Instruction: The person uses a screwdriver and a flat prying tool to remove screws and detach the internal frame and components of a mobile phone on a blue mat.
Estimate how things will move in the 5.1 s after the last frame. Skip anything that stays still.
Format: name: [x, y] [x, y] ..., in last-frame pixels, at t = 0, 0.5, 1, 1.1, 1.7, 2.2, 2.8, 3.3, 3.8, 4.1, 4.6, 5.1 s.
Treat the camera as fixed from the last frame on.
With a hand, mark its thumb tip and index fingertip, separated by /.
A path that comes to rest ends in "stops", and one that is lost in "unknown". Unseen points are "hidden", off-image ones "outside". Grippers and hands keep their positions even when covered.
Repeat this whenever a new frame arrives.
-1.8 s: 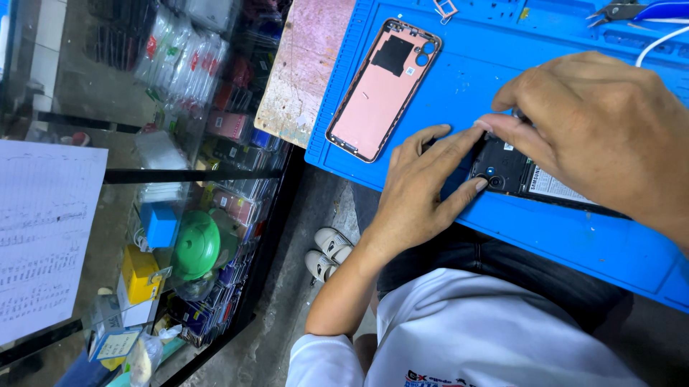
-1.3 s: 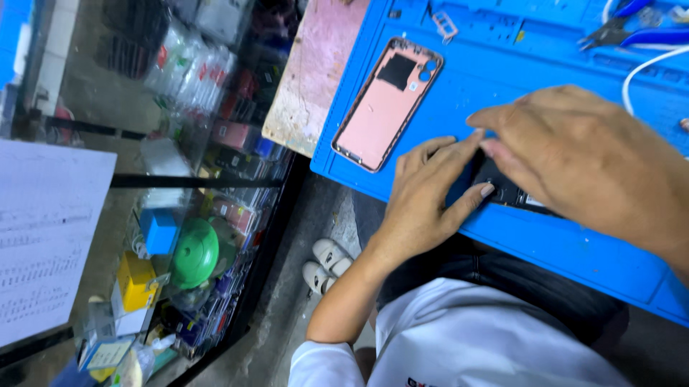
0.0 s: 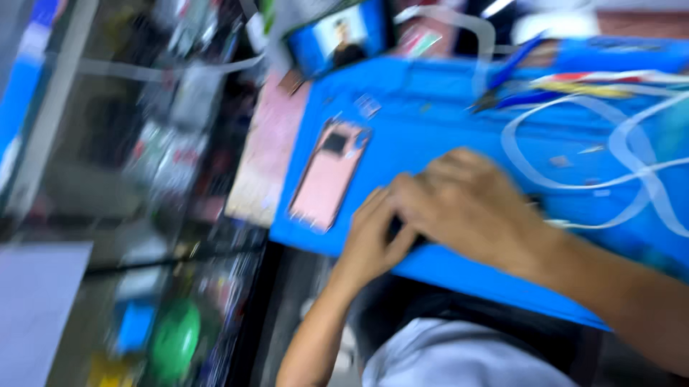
silver screwdriver with red cap: hidden hidden hidden hidden [417, 180] [429, 161] [492, 83] [491, 87] [451, 161] [436, 168] [435, 166] [431, 170]
opened black phone with exposed battery: hidden [514, 189] [456, 227] [444, 235] [459, 233] [470, 222] [472, 219] [482, 214] [461, 206] [451, 209] [446, 209] [443, 211]
left hand: [415, 227]/[408, 205] [412, 198]/[404, 187] [394, 206]/[393, 175] [389, 204]/[390, 172] [389, 201]/[394, 171] [401, 206]/[401, 177] [405, 100]/[404, 95] [451, 240]/[457, 161] [428, 226]/[381, 146] [422, 218]/[374, 149] stops
right hand: [398, 219]/[400, 199] [413, 201]/[410, 180] [412, 208]/[398, 181] [415, 204]/[398, 178] [411, 200]/[412, 165] [422, 168]/[430, 128] [491, 84]/[506, 63] [490, 91]/[508, 86] [436, 168]/[455, 156] [418, 173]/[436, 161] [414, 173]/[433, 161] [413, 176]/[428, 163]

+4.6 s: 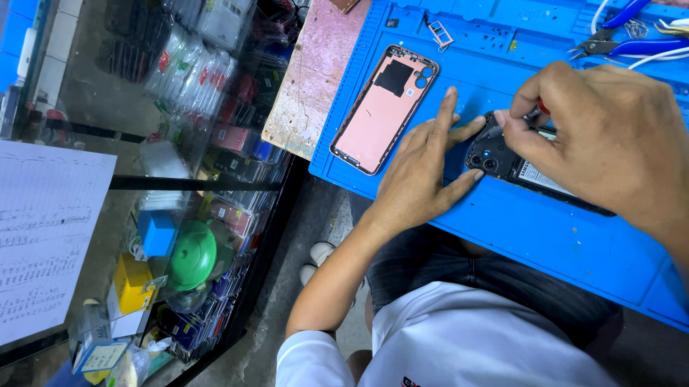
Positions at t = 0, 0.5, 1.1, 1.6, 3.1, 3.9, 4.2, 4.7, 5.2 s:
silver screwdriver with red cap: [530, 116] [523, 120] hidden hidden hidden hidden [505, 122] [546, 105] [639, 41]
opened black phone with exposed battery: [530, 171] [524, 173] [507, 166] [501, 173] [641, 161] [534, 158] [499, 157] [562, 174] [573, 178]
left hand: [480, 178]/[445, 89] [482, 179]/[447, 88] [483, 177]/[453, 89] [486, 155]/[480, 139] [481, 154]/[467, 141] [473, 153]/[469, 109] [439, 132]/[450, 93] [470, 151]/[479, 117] [489, 45]/[512, 11]
right hand: [498, 122]/[530, 109] [495, 126]/[522, 110] [486, 132]/[507, 113] [484, 149]/[493, 124] [478, 147]/[482, 114] [486, 138]/[488, 115] [498, 139]/[493, 102] [535, 109]/[560, 77] [623, 42]/[676, 32]

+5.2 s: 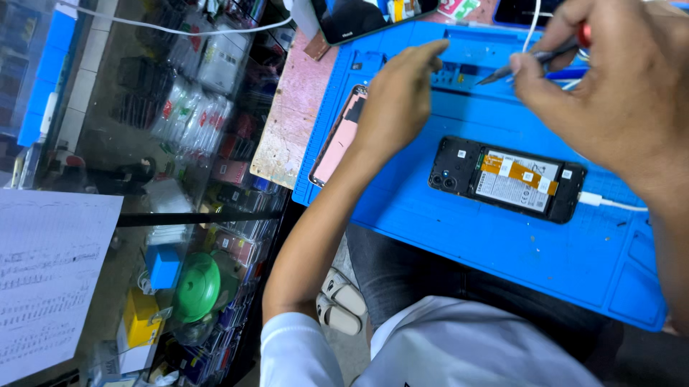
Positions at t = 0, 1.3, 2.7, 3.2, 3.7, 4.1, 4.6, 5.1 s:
silver screwdriver with red cap: [536, 59] hidden hidden hidden hidden hidden [531, 93] [489, 135]
opened black phone with exposed battery: [507, 180] hidden [568, 160] [564, 159] [575, 159] [466, 188] [495, 181] [495, 181]
left hand: [432, 69]/[445, 39] [413, 188]/[409, 145] [440, 185]/[433, 161] [443, 188]/[433, 164] [437, 188]/[432, 162] [431, 182]/[422, 173] [424, 176]/[415, 170] [418, 127]/[434, 98]
right hand: [525, 61]/[561, 50] [420, 172]/[426, 149] [421, 181]/[433, 166] [432, 189]/[427, 166] [436, 181]/[421, 149] [437, 180]/[441, 157] [515, 82]/[541, 60] [466, 148]/[491, 131]

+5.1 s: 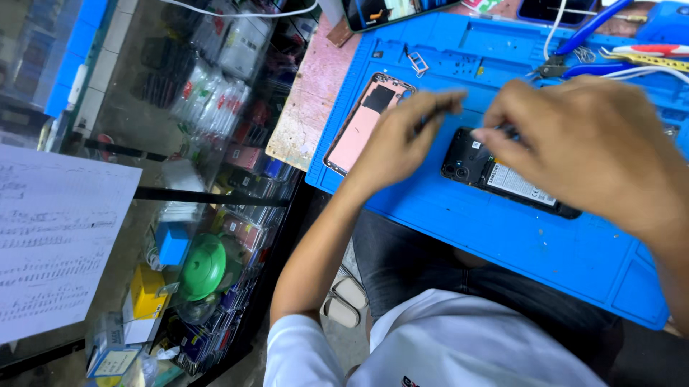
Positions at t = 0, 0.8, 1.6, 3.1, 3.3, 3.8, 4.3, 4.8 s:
silver screwdriver with red cap: [508, 131] hidden [466, 169] hidden hidden hidden hidden hidden
opened black phone with exposed battery: [506, 177] [462, 175] [461, 165] [463, 131] [464, 136] [534, 162] [485, 144] [471, 143]
left hand: [437, 123]/[456, 96] [449, 179]/[457, 171] [422, 149]/[434, 117] [451, 186]/[446, 170] [456, 187]/[446, 172] [453, 198]/[443, 170] [460, 191]/[448, 170] [459, 194]/[443, 164]
right hand: [485, 142]/[510, 127] [452, 177]/[466, 159] [459, 175]/[478, 166] [449, 178]/[448, 152] [450, 189]/[439, 152] [471, 201]/[449, 167] [458, 193]/[452, 148] [452, 184]/[461, 167]

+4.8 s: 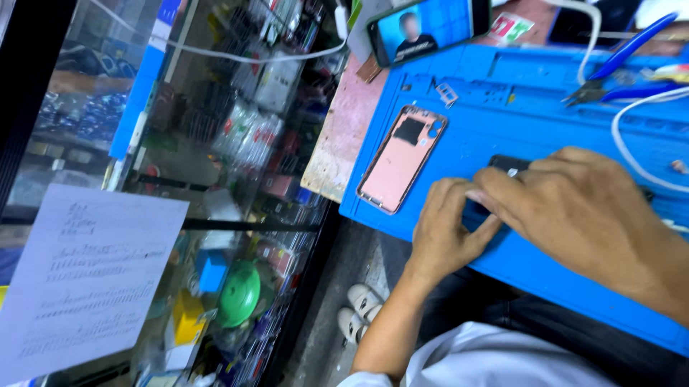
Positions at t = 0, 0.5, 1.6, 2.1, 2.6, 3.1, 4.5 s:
silver screwdriver with red cap: hidden hidden [578, 140] [562, 170] hidden hidden hidden
opened black phone with exposed battery: [511, 168] [505, 215] [568, 204] [561, 199] [527, 185] stops
left hand: [498, 218]/[481, 188] [484, 225]/[489, 186] [498, 188]/[497, 180] [504, 155]/[532, 122] [507, 200]/[524, 165] [507, 202]/[522, 170] [512, 212]/[515, 168]
right hand: [492, 209]/[501, 191] [512, 212]/[517, 192] [567, 130]/[582, 107] [559, 179]/[581, 164] [539, 193]/[561, 180] [534, 209]/[548, 191] [532, 205]/[543, 182]

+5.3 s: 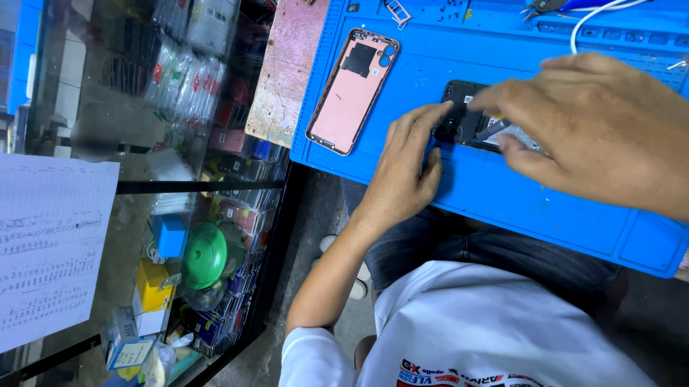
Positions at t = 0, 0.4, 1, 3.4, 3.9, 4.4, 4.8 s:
silver screwdriver with red cap: [495, 128] [499, 123] [579, 8] [532, 46] stops
left hand: [433, 157]/[447, 103] [440, 158]/[451, 107] [456, 64]/[456, 56] unknown
right hand: [501, 144]/[483, 101] [499, 138]/[489, 109] [568, 17]/[592, 8] [669, 199]/outside [673, 245]/outside [664, 264]/[682, 261] [629, 261]/[652, 234]

